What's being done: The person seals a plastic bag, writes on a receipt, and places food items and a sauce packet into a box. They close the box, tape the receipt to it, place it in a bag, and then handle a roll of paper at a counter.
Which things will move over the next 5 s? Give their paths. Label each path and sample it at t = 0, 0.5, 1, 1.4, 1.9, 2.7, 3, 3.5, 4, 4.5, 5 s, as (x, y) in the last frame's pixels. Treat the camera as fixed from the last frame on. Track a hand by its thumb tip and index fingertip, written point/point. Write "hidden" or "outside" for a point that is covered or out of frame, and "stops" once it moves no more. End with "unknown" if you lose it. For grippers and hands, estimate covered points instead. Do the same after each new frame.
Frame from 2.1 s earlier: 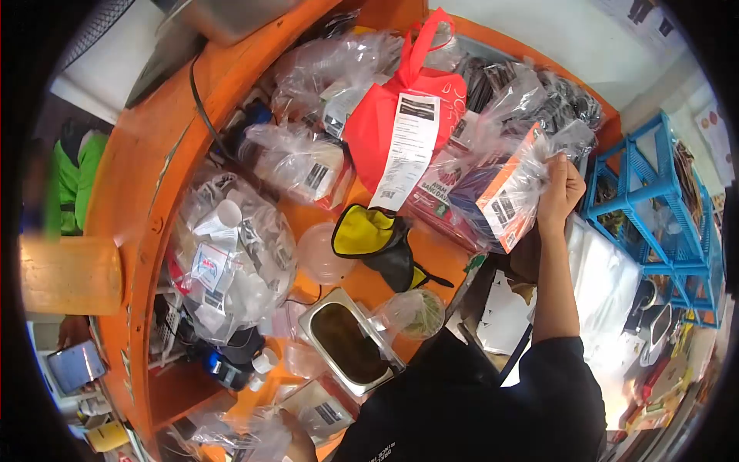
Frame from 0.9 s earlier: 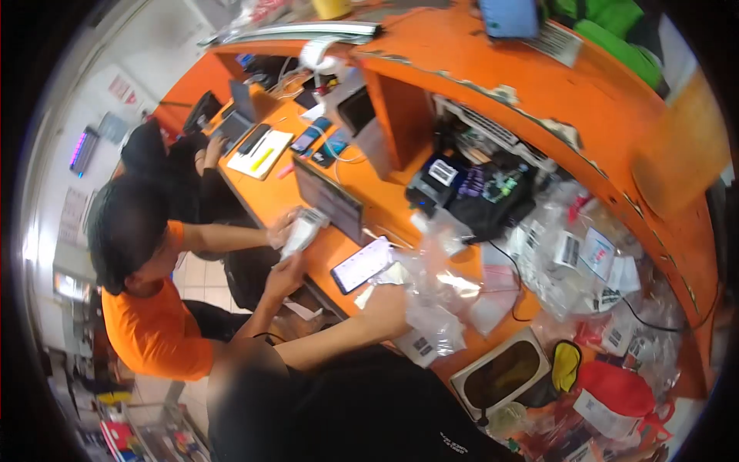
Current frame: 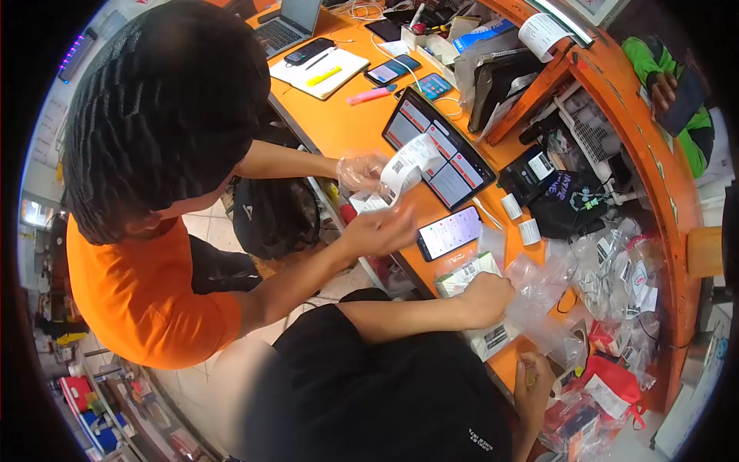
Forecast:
white and yellow food box in a clear bag: (483, 310) (474, 329) outside outside outside outside outside outside outside stops
left hand: (496, 305)/(496, 293) (493, 336)/(496, 330) outside/(508, 458) outside outside outside outside outside outside outside outside
right hand: (521, 363)/(523, 356) (482, 399)/(487, 395) (429, 448)/(447, 439) outside/(460, 454) outside outside outside outside outside outside outside

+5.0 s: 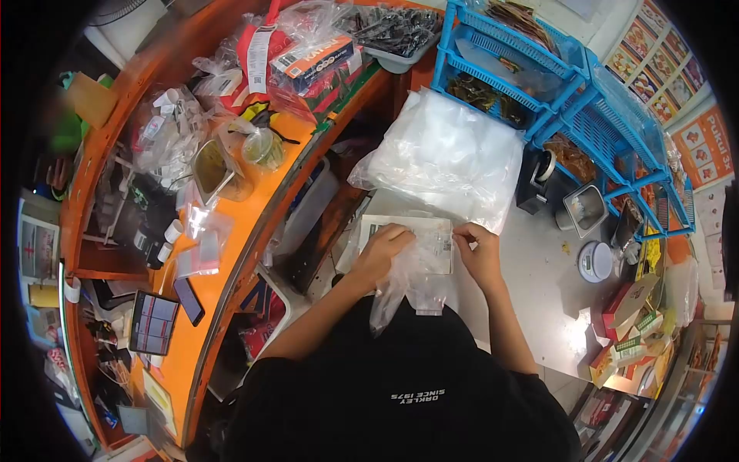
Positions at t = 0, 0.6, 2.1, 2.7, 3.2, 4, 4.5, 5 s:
white and yellow food box in a clear bag: (412, 245) (403, 257) (410, 247) (410, 248) (418, 249) (312, 31) (312, 36) (326, 35)
left hand: (405, 249)/(412, 237) (410, 233)/(410, 221) (410, 236)/(414, 233) (409, 234)/(412, 232) (409, 250)/(412, 237) (312, 46)/(295, 20) (313, 76)/(277, 51) (528, 226)/(541, 197)
right hand: (457, 233)/(457, 230) (429, 246)/(433, 234) (417, 252)/(416, 250) (423, 248)/(425, 247) (456, 240)/(456, 241) (457, 246)/(457, 249) (558, 312)/(556, 311) (591, 385)/(591, 383)

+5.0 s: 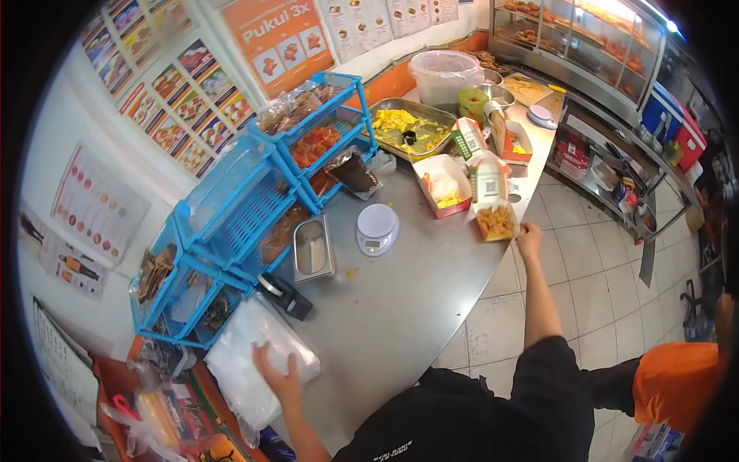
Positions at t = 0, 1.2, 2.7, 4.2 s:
small open box of fried chicken: (494, 214) (345, 306) stops
long printed receipt: (499, 247) (478, 239) (346, 368) (342, 367)
left hand: (290, 354)/(265, 341) (330, 335)/(316, 332) (358, 382)/(322, 364) (349, 369)/(333, 359)
right hand: (522, 223)/(521, 221) (487, 244)/(479, 232) (311, 255)/(317, 255) (385, 260)/(387, 260)

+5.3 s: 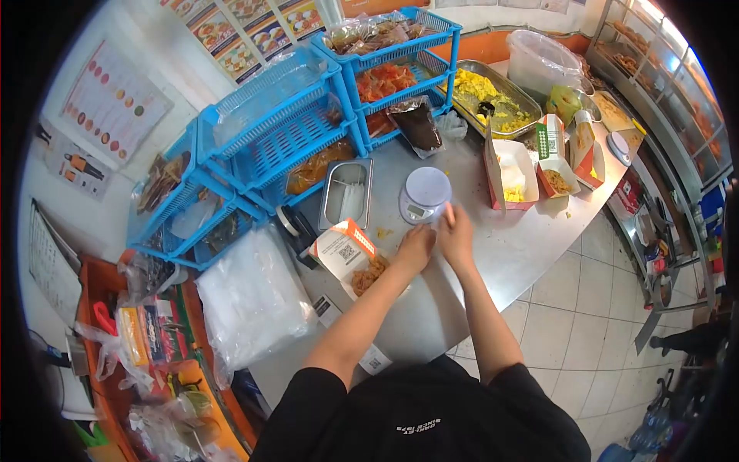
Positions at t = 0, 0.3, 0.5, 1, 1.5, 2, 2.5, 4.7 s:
red box of rice and egg: (512, 176) (512, 176) (512, 176) (512, 176) (506, 194) (499, 213) (474, 229) hidden
thin orange pen: (449, 215) (357, 189) (408, 197) (534, 224) (504, 229) (494, 258) (466, 267) hidden
left hand: (430, 237)/(432, 233) (430, 242)/(428, 235) (429, 241)/(429, 232) (471, 246)/(477, 231) (435, 243)/(433, 229) (444, 253)/(448, 249) (350, 166)/(350, 161) unknown
right hand: (442, 214)/(446, 214) (362, 192)/(365, 187) (452, 174)/(459, 168) (523, 211)/(527, 210) (503, 225)/(507, 233) (489, 250)/(494, 261) (451, 262)/(456, 268) unknown

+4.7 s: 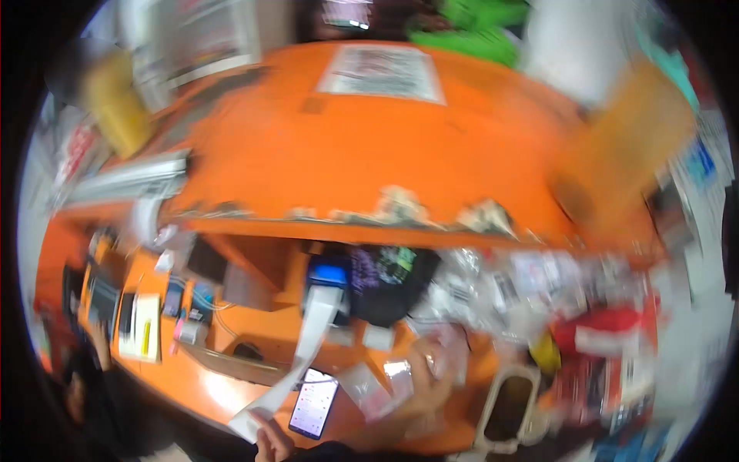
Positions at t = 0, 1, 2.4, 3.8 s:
white and yellow food box in a clear bag: (635, 379) (635, 379) (625, 380) (613, 457)
orange and dark food box in a clear bag: (602, 386) (602, 386) (602, 386) (626, 398)
thin orange pen: hidden outside (642, 396) hidden

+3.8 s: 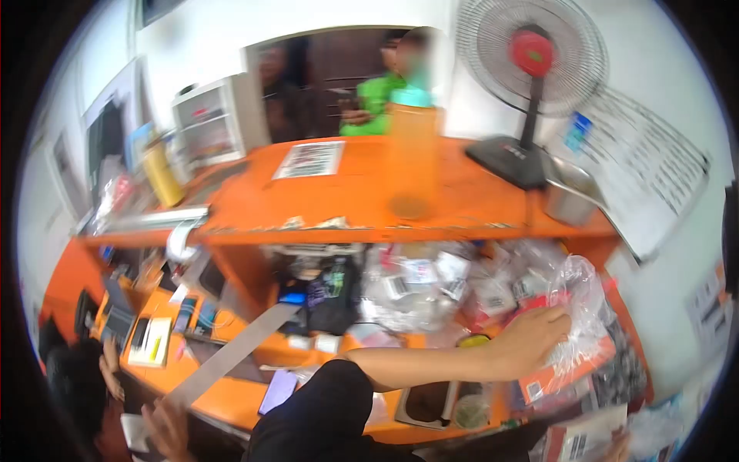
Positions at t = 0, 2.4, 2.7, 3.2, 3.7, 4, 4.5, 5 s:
white and yellow food box in a clear bag: (587, 439) (553, 364) (559, 369) (566, 361) stops
orange and dark food box in a clear bag: (563, 367) hidden (545, 372) stops
left hand: (547, 345)/(557, 332) (380, 405)/(379, 404) (382, 402)/(381, 402) (371, 379)/(371, 380) (382, 348)/(385, 348) (354, 233)/(346, 219) (368, 226)/(364, 213) (366, 226)/(365, 214)
right hand: (619, 440)/(617, 433) (597, 345)/(591, 347) (594, 345)/(588, 342) (599, 335)/(591, 343) (592, 369)/(604, 363) (569, 425)/(568, 423) outside outside

